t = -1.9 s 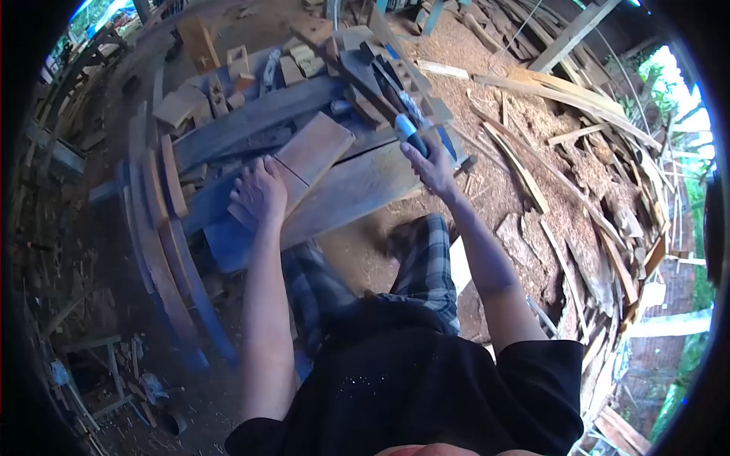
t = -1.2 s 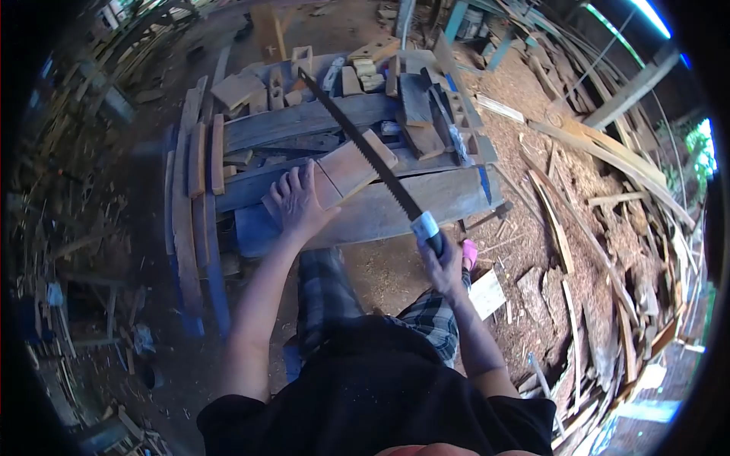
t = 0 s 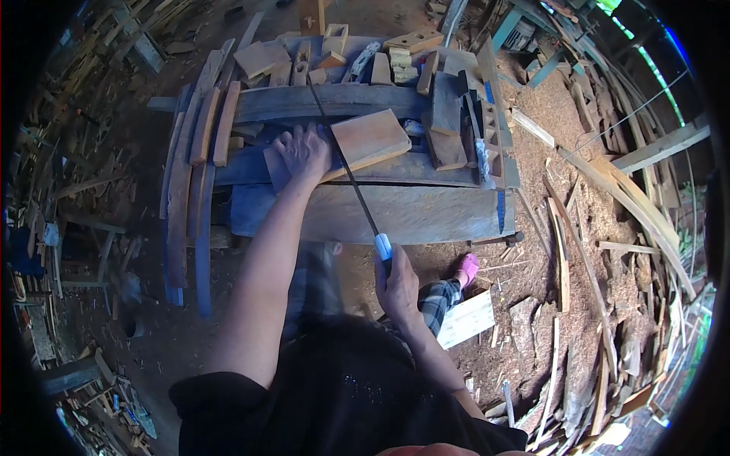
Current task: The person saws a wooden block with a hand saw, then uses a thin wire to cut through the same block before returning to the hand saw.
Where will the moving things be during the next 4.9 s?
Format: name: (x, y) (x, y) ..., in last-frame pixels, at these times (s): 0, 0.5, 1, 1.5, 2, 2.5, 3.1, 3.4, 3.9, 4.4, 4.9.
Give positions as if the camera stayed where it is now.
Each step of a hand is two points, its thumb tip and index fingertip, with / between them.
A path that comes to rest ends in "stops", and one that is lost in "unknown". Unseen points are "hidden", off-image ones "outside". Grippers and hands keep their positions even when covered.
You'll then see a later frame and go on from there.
hand saw with blue handle: (356, 188) (361, 202) (356, 193) (348, 174) (347, 171) (351, 171) (363, 200) (356, 178) (351, 172) (347, 162) (367, 173)
left hand: (317, 131)/(313, 127) (317, 132)/(313, 129) (318, 130)/(313, 129) (319, 131)/(313, 128) (319, 129)/(314, 128) (328, 155)/(309, 123) (326, 180)/(309, 128) stops
right hand: (378, 262)/(391, 249) (384, 277)/(395, 266) (377, 266)/(389, 259) (370, 243)/(380, 239) (364, 239)/(376, 232) (377, 239)/(389, 234) (384, 266)/(396, 264) (369, 230)/(382, 227) (370, 230)/(379, 224) (364, 225)/(377, 219) (391, 258)/(402, 256)

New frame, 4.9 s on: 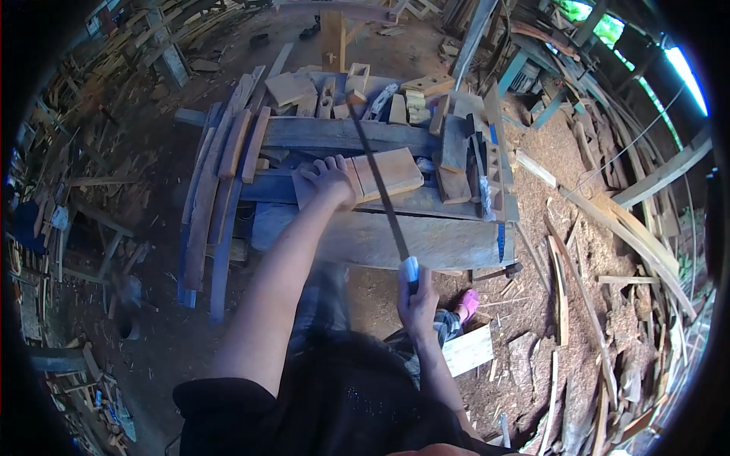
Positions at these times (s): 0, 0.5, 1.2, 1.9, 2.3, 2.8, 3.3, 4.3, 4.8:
hand saw with blue handle: (386, 199) (376, 216) (372, 204) (368, 195) (370, 202) (368, 196) stops
right hand: (403, 275)/(413, 274) (395, 284)/(405, 283) (389, 273)/(400, 265) (381, 257)/(392, 254) (383, 262)/(395, 255) (380, 257)/(392, 252) stops

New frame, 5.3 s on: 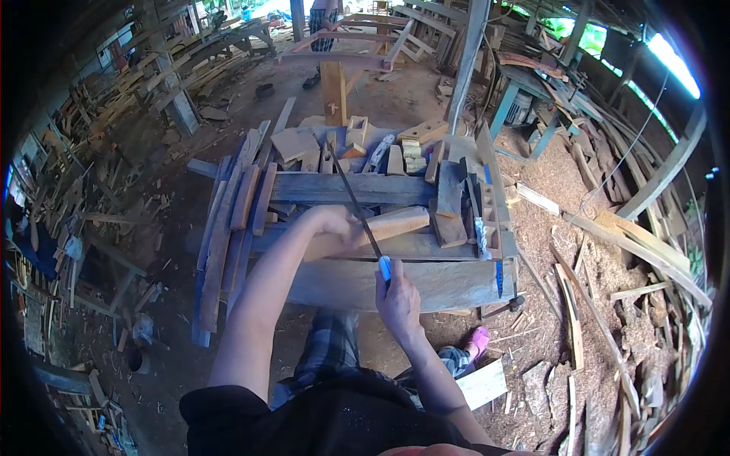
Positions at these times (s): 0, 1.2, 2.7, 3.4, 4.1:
hand saw with blue handle: (365, 223) (370, 232) (373, 251) stops
wooden block with cut line: (362, 231) (357, 217) (360, 226) (360, 223) (358, 220)
left hand: (347, 249)/(353, 228) (341, 223)/(341, 204) (348, 206)/(340, 220) (346, 202)/(340, 216) (343, 201)/(336, 215)
right hand: (380, 275)/(391, 269) (383, 292)/(394, 293) (386, 315)/(398, 311) stops

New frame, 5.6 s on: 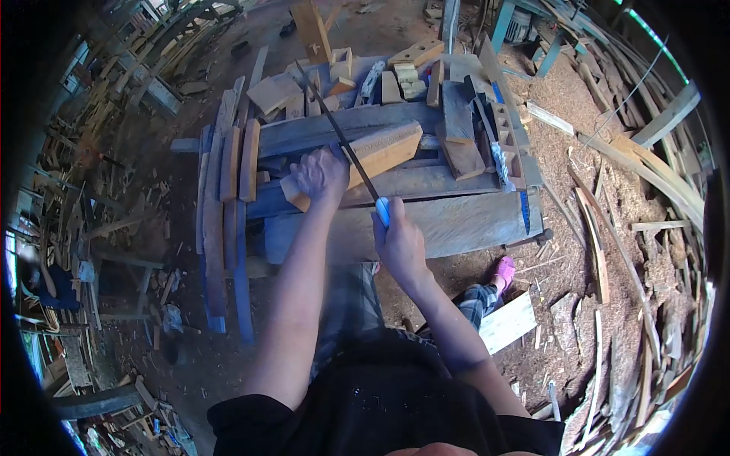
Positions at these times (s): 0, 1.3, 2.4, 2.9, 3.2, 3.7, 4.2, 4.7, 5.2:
hand saw with blue handle: (354, 157) (395, 198) (360, 167) (348, 149) (367, 183) (361, 168) (348, 148) (348, 146) (357, 159)
right hand: (376, 219)/(391, 215) (423, 302)/(436, 295) (386, 235)/(400, 234) (376, 213)/(389, 212) (390, 257)/(403, 255) (385, 237)/(399, 236) (375, 217)/(390, 217) (374, 213)/(387, 211) (381, 231)/(396, 229)

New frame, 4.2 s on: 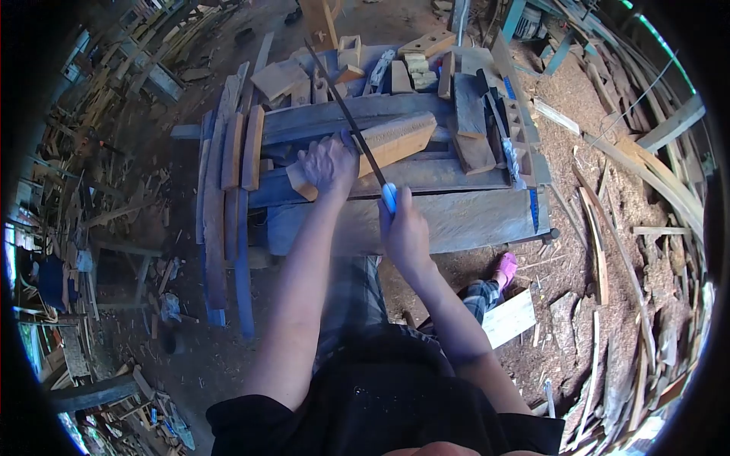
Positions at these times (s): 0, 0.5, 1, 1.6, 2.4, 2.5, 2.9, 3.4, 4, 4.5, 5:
hand saw with blue handle: (359, 137) (360, 135) (369, 149) (385, 182) (381, 181) (380, 178) (392, 199) (392, 207) (366, 162) (358, 150) (356, 145)
left hand: (346, 132)/(340, 148) (342, 131)/(337, 145) (341, 129)/(337, 146) (347, 131)/(339, 146) (341, 130)/(339, 146) (345, 132)/(340, 148) (344, 134)/(340, 146) (343, 148)/(339, 161) (342, 140)/(340, 156) stops
right hand: (385, 210)/(401, 210) (384, 206)/(398, 204) (391, 225)/(407, 224) (404, 263)/(421, 262) (402, 270)/(417, 270) (403, 262)/(416, 262) (417, 288)/(430, 283) (422, 292)/(440, 286) (390, 230)/(409, 226) (383, 216)/(400, 214) (383, 213)/(401, 207)

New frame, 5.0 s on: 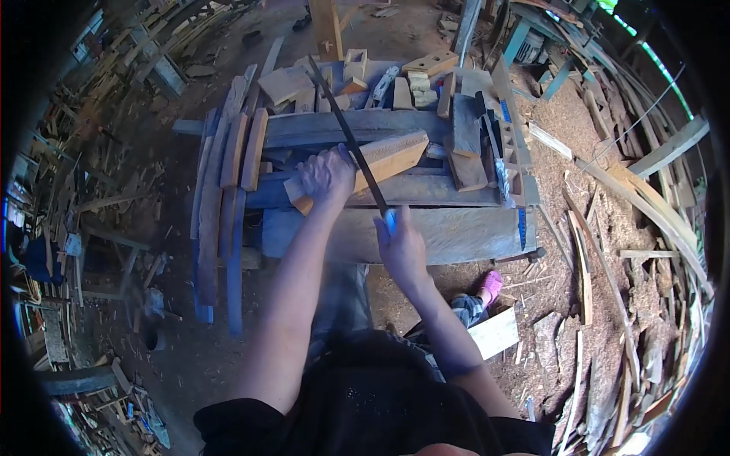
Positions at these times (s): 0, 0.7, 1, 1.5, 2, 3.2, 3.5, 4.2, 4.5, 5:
hand saw with blue handle: (358, 155) (373, 187) (368, 176) (376, 197) (375, 196) (435, 242) (459, 240) (397, 240) (393, 227) (388, 215)
wooden block with cut line: (358, 168) (359, 168) (359, 165) (359, 167) (359, 167) (360, 167) (368, 178) (374, 207) (372, 202) (370, 184)
left hand: (341, 144)/(337, 159) (343, 149)/(338, 164) (343, 146)/(337, 162) (339, 148)/(332, 163) (343, 148)/(335, 160) (347, 148)/(337, 157) (362, 194)/(351, 165) (376, 234)/(355, 187) (372, 233)/(349, 179) (354, 165)/(340, 167)
right hand: (378, 221)/(395, 217) (391, 259)/(407, 256) (384, 247)/(402, 245) (391, 267)/(408, 266) (390, 271)/(405, 268) (448, 337)/(460, 333) (458, 330)/(469, 325) (420, 313)/(432, 310) (411, 296)/(424, 295) (410, 279)/(422, 277)

